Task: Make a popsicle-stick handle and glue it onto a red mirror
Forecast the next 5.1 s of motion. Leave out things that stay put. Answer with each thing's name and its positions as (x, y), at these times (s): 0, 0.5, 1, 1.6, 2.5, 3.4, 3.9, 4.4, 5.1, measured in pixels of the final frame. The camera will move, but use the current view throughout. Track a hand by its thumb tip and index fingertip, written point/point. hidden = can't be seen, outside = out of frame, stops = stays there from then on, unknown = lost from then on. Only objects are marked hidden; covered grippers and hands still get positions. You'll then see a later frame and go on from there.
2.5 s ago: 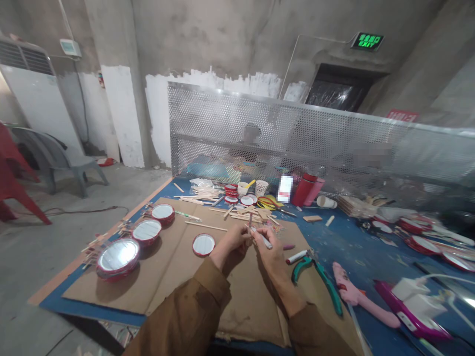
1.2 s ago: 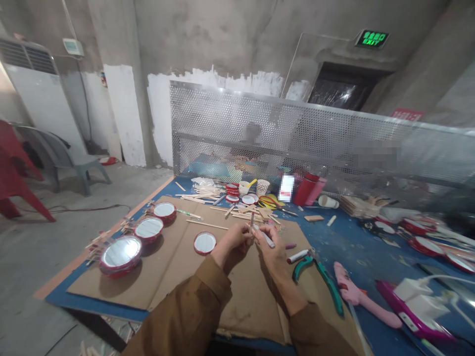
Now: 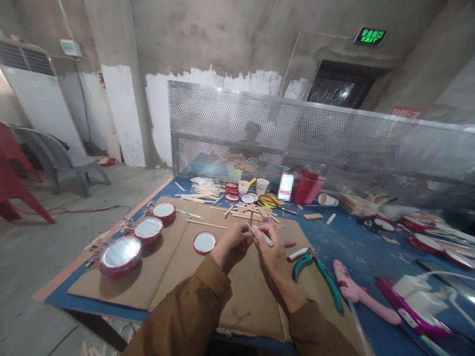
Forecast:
white marker pen: (265, 237) (263, 237) (264, 237) (267, 237) (268, 235) (263, 237) (264, 237) (274, 235) (276, 235)
right hand: (256, 229)/(256, 232) (255, 230)/(255, 232) (256, 230)/(256, 231) (257, 229)/(257, 231) (259, 228)/(260, 233) (255, 229)/(255, 232) (256, 229)/(256, 232) (267, 224)/(263, 229) (268, 223)/(266, 229)

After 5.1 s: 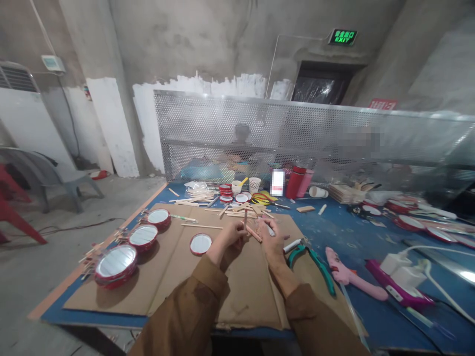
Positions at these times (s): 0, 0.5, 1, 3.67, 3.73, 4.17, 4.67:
white marker pen: (269, 229) (264, 233) (261, 233) hidden (261, 234) (260, 233) hidden
right hand: (260, 218)/(259, 225) (253, 223)/(255, 228) (250, 224)/(252, 229) unknown

